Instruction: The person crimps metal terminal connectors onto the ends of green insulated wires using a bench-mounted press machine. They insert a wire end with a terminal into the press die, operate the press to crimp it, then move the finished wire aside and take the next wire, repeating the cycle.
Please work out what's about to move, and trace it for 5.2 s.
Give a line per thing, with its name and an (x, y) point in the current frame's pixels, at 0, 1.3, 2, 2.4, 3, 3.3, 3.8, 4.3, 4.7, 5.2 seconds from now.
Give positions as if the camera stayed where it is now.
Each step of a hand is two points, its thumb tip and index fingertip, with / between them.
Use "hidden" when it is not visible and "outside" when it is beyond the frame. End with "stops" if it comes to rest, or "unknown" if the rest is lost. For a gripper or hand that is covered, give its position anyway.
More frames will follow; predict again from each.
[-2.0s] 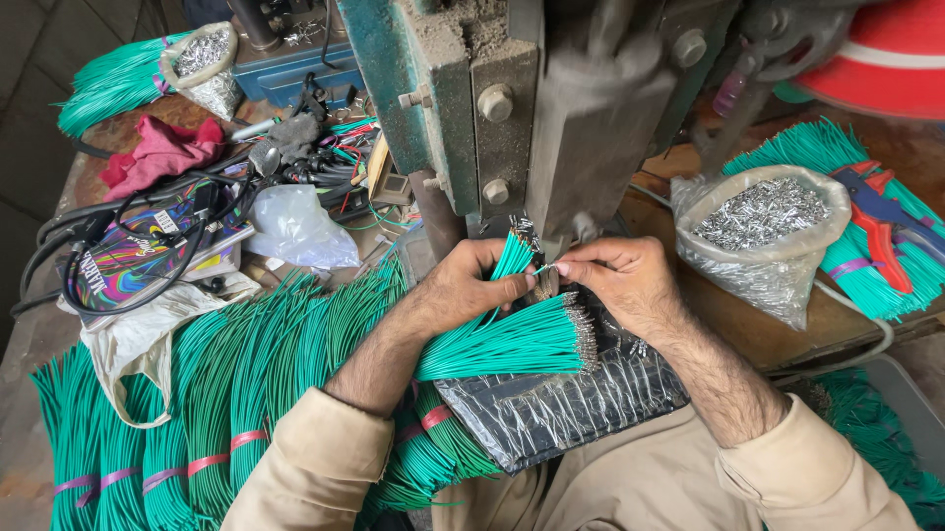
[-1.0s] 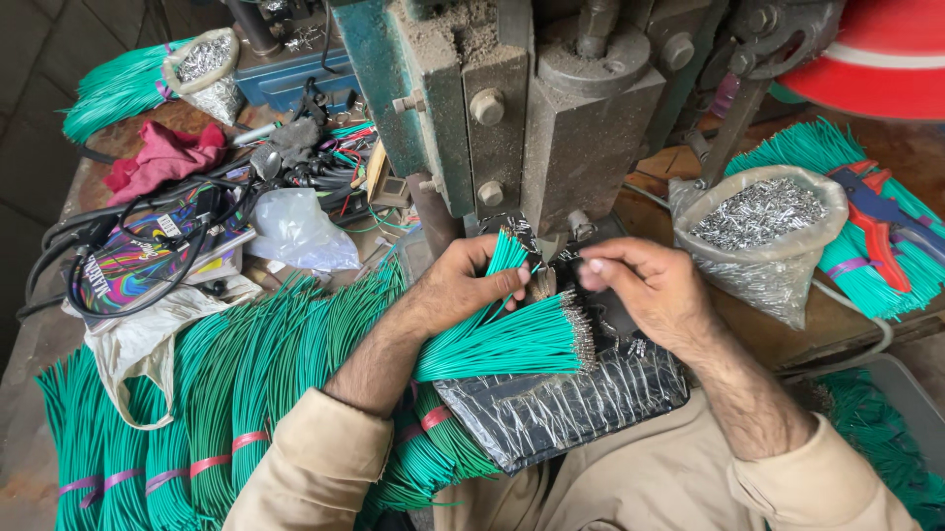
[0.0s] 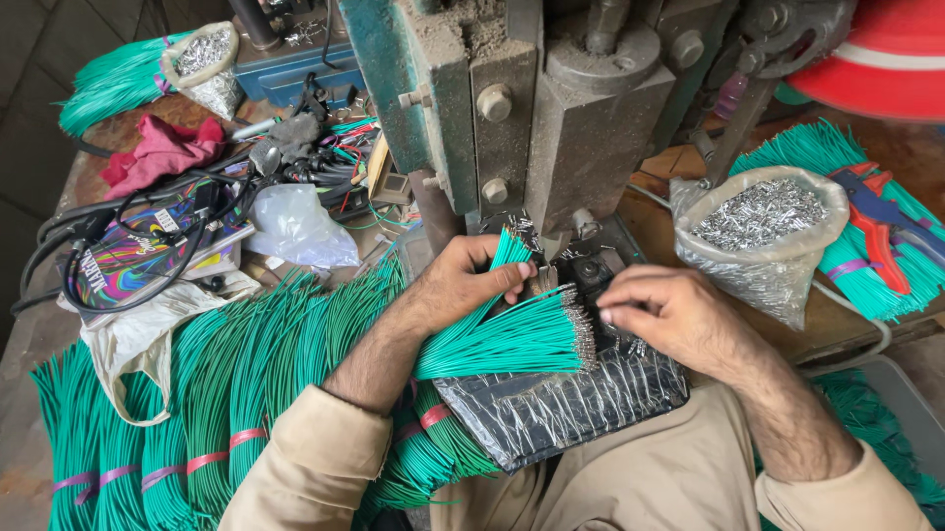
left hand: (528, 273)/(524, 284) (539, 297)/(533, 280) (532, 277)/(525, 285) (529, 275)/(527, 281) (534, 276)/(528, 288) (534, 279)/(531, 281) (530, 271)/(527, 282) (529, 281)/(529, 279) (531, 274)/(530, 280) (536, 275)/(536, 276)
right hand: (612, 317)/(609, 307) (599, 303)/(585, 297) (583, 269)/(574, 254) (568, 267)/(564, 260) (637, 333)/(628, 318) (620, 287)/(607, 282) (570, 265)/(565, 261) (574, 278)/(565, 267) (640, 342)/(637, 329) (624, 278)/(612, 271)

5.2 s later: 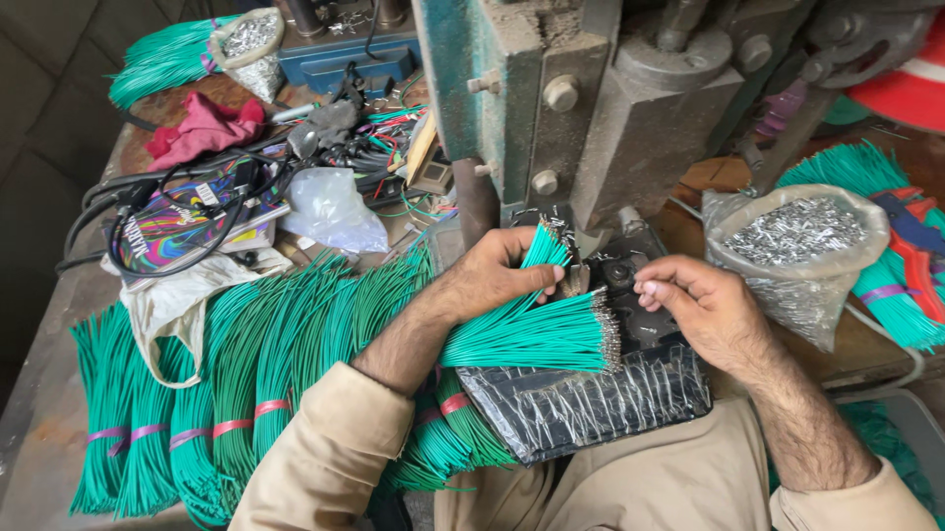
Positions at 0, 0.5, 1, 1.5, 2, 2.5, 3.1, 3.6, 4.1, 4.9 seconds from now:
handful of small metal terminals: hidden hidden hidden hidden hidden hidden hidden (757, 249) (644, 335) (642, 335)
right hand: (648, 286)/(636, 278) (599, 266)/(591, 261) (594, 269)/(591, 267) (657, 335)/(656, 321) (617, 268)/(608, 260) (590, 269)/(586, 264) (759, 257)/(757, 243) (756, 243)/(746, 231) (657, 331)/(642, 320) (600, 267)/(593, 262)

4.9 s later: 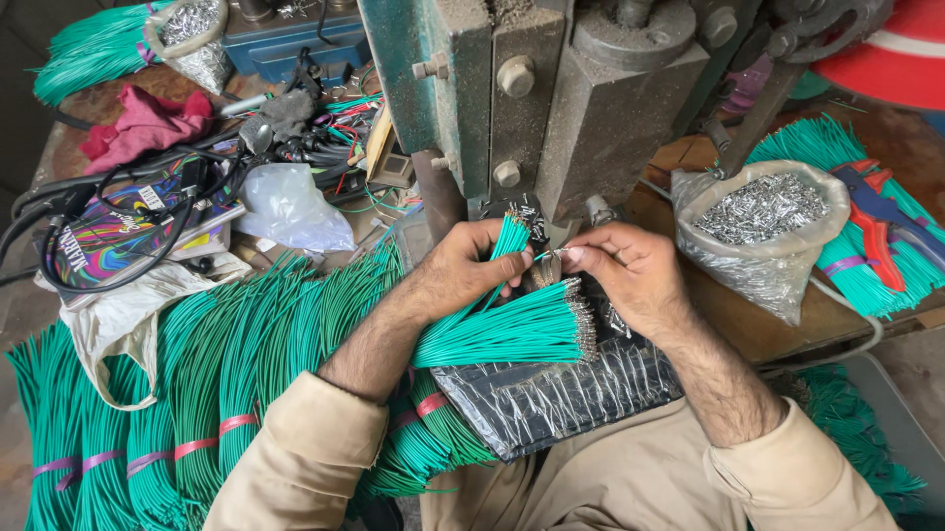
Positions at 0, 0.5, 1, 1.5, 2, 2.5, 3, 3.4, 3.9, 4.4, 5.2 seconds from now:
right hand: (574, 253)/(567, 249) (564, 257)/(560, 254) (625, 304)/(616, 292) (620, 307)/(619, 298) (620, 307)/(621, 297) (605, 251)/(597, 243) (568, 256)/(563, 252) (565, 256)/(559, 250) (623, 288)/(625, 277) (586, 255)/(575, 244) (580, 272)/(571, 262)

